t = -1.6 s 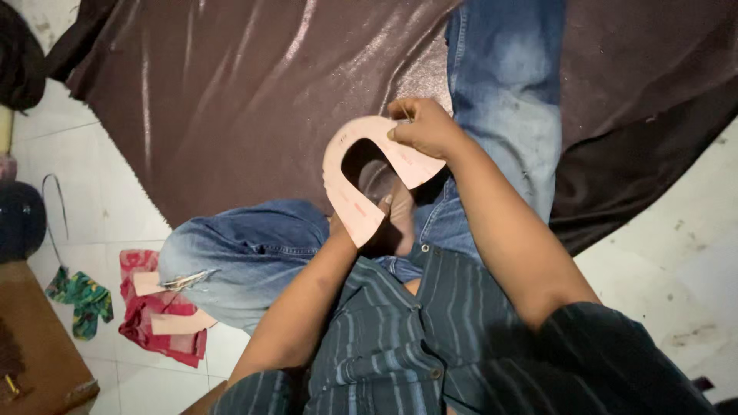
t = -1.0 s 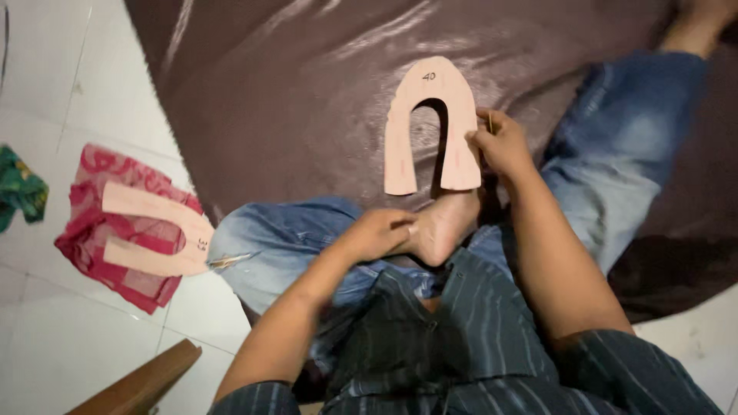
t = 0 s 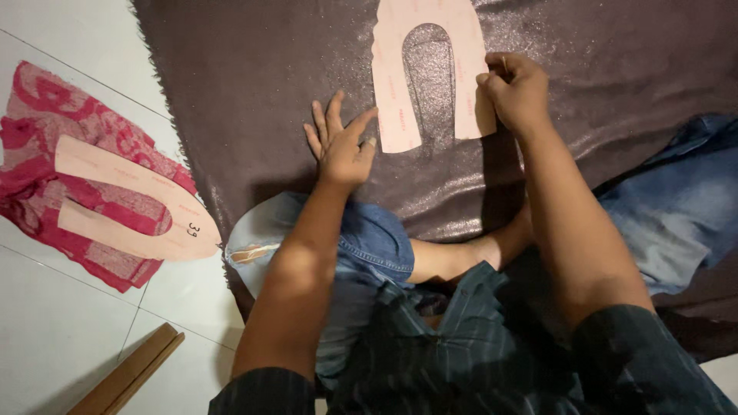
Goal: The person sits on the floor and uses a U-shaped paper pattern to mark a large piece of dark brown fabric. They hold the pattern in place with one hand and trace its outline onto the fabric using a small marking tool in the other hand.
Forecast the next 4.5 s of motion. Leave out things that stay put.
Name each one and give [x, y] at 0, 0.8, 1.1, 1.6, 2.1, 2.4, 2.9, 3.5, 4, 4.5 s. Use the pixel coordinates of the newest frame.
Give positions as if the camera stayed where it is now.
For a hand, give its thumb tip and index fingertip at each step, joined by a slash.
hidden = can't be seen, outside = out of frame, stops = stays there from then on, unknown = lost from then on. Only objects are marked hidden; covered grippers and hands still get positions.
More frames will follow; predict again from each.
left hand: [371, 145]/[376, 112] [369, 141]/[377, 113] [368, 142]/[377, 113] [371, 144]/[376, 114] [378, 154]/[374, 113] [379, 154]/[375, 113] [371, 144]/[375, 111] [379, 153]/[374, 116] stops

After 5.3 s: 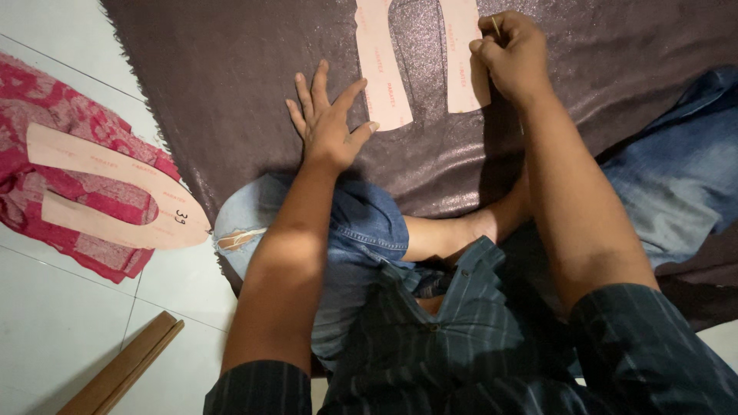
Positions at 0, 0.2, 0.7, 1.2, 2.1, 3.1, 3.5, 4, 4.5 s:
U-shaped paper pattern marked 40: [460, 27] [460, 27] [459, 28] [461, 28] [466, 22] [494, 11] stops
small thin marking tool: [496, 27] [494, 28] [493, 29] [500, 29] [421, 110] hidden hidden hidden hidden
left hand: [375, 133]/[364, 85] [374, 134]/[363, 86] [373, 133]/[363, 86] [375, 132]/[364, 85] [369, 112]/[378, 84] [455, 139]/[452, 104] [457, 144]/[458, 114] [459, 158]/[463, 140] [459, 152]/[458, 135]
right hand: [477, 41]/[484, 29] [475, 41]/[482, 28] [475, 43]/[483, 28] [477, 44]/[485, 28] [418, 117]/[418, 105] [392, 111]/[390, 97] [391, 120]/[398, 107] [398, 116]/[398, 104] [400, 132]/[400, 117]

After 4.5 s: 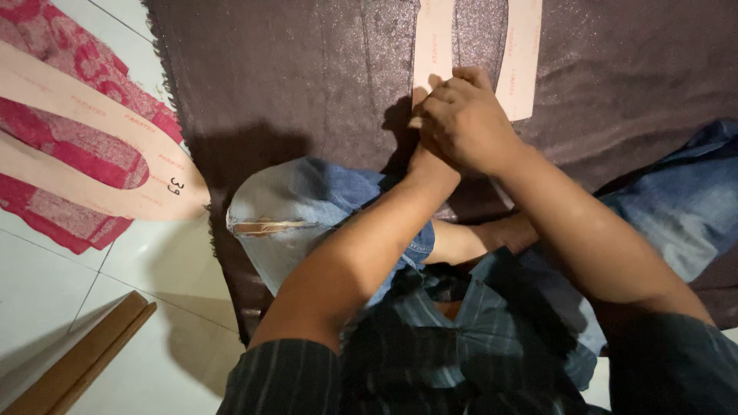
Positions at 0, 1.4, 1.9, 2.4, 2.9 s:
U-shaped paper pattern marked 40: [525, 23] [521, 39] [530, 30] [535, 7] [512, 110]
left hand: [460, 155]/[460, 138] [463, 135]/[461, 123] [451, 117]/[445, 112] [449, 106]/[445, 89] [448, 101]/[444, 74]
right hand: [419, 126]/[424, 111] [428, 73]/[423, 62] [436, 27]/[432, 22] [446, 9]/[445, 3] outside

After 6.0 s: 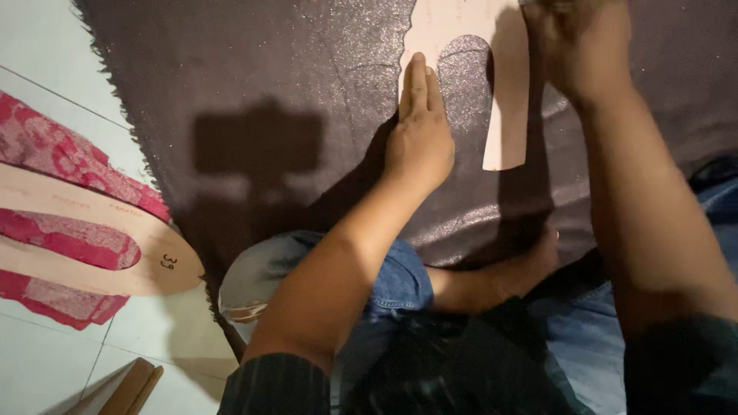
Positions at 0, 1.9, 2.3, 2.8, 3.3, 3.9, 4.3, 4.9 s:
small thin marking tool: hidden hidden [538, 146] [542, 167] [501, 169] [524, 171] [512, 173] [510, 175]
left hand: [432, 129]/[422, 66] [429, 126]/[421, 60] [427, 123]/[411, 60] [427, 124]/[409, 61] [428, 122]/[409, 58] [426, 126]/[407, 61] [424, 127]/[407, 64] [427, 123]/[408, 55]
right hand: [540, 13]/[541, 13] [545, 21]/[541, 17] [528, 151]/[531, 145] [530, 166]/[531, 159] [510, 174]/[510, 169] [515, 170]/[512, 165] [507, 173]/[503, 169] [508, 175]/[504, 169]

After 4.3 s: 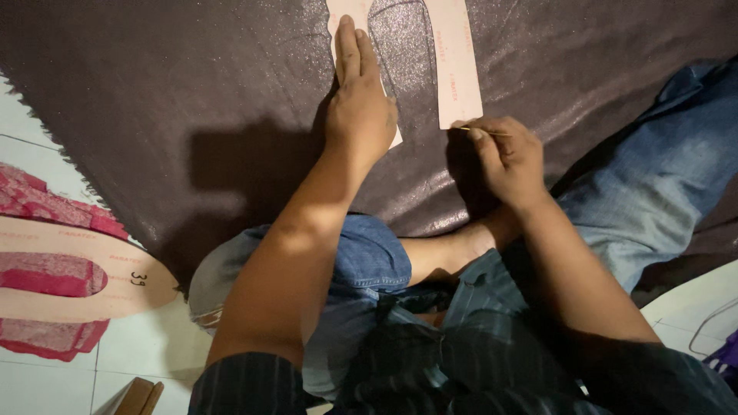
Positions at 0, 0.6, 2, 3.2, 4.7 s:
U-shaped paper pattern marked 40: [452, 31] [451, 31] [452, 30] [454, 28] outside
small thin marking tool: [480, 130] [479, 132] [463, 119] [459, 85] outside
left hand: [384, 99]/[353, 34] [387, 93]/[351, 25] [388, 99]/[354, 34] [389, 96]/[359, 31] [399, 100]/[365, 36]
right hand: [475, 131]/[471, 127] [476, 132]/[471, 128] [456, 120]/[455, 113] [459, 89]/[459, 84] outside

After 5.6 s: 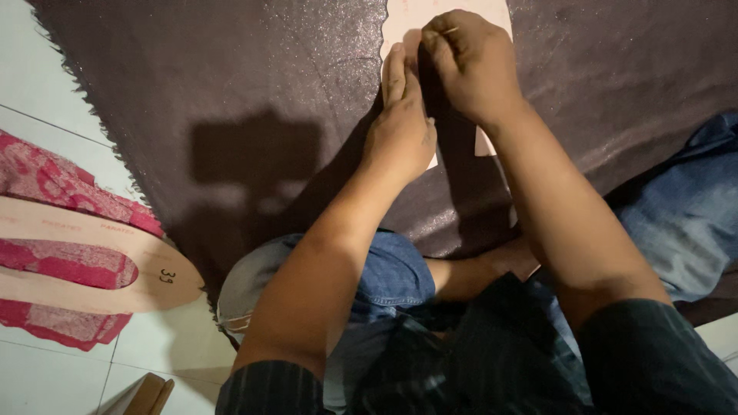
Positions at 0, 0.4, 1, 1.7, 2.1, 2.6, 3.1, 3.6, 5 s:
U-shaped paper pattern marked 40: [415, 18] [496, 56] [494, 56] [495, 54] [494, 51] [493, 54] stops
small thin marking tool: [444, 31] [439, 85] [434, 90] [445, 144] [431, 67] [444, 158] [444, 167] [435, 170] [406, 176]
left hand: [429, 118]/[403, 60] [414, 120]/[403, 60] [401, 118]/[401, 50] [407, 114]/[403, 55] [406, 111]/[403, 54] [406, 110]/[400, 51] stops
right hand: [439, 32]/[438, 24] [431, 84]/[429, 76] [433, 97]/[432, 88] [449, 155]/[443, 144] [431, 73]/[430, 68] [453, 169]/[447, 162] [446, 179]/[439, 169] [441, 181]/[434, 171] [417, 191]/[411, 181]

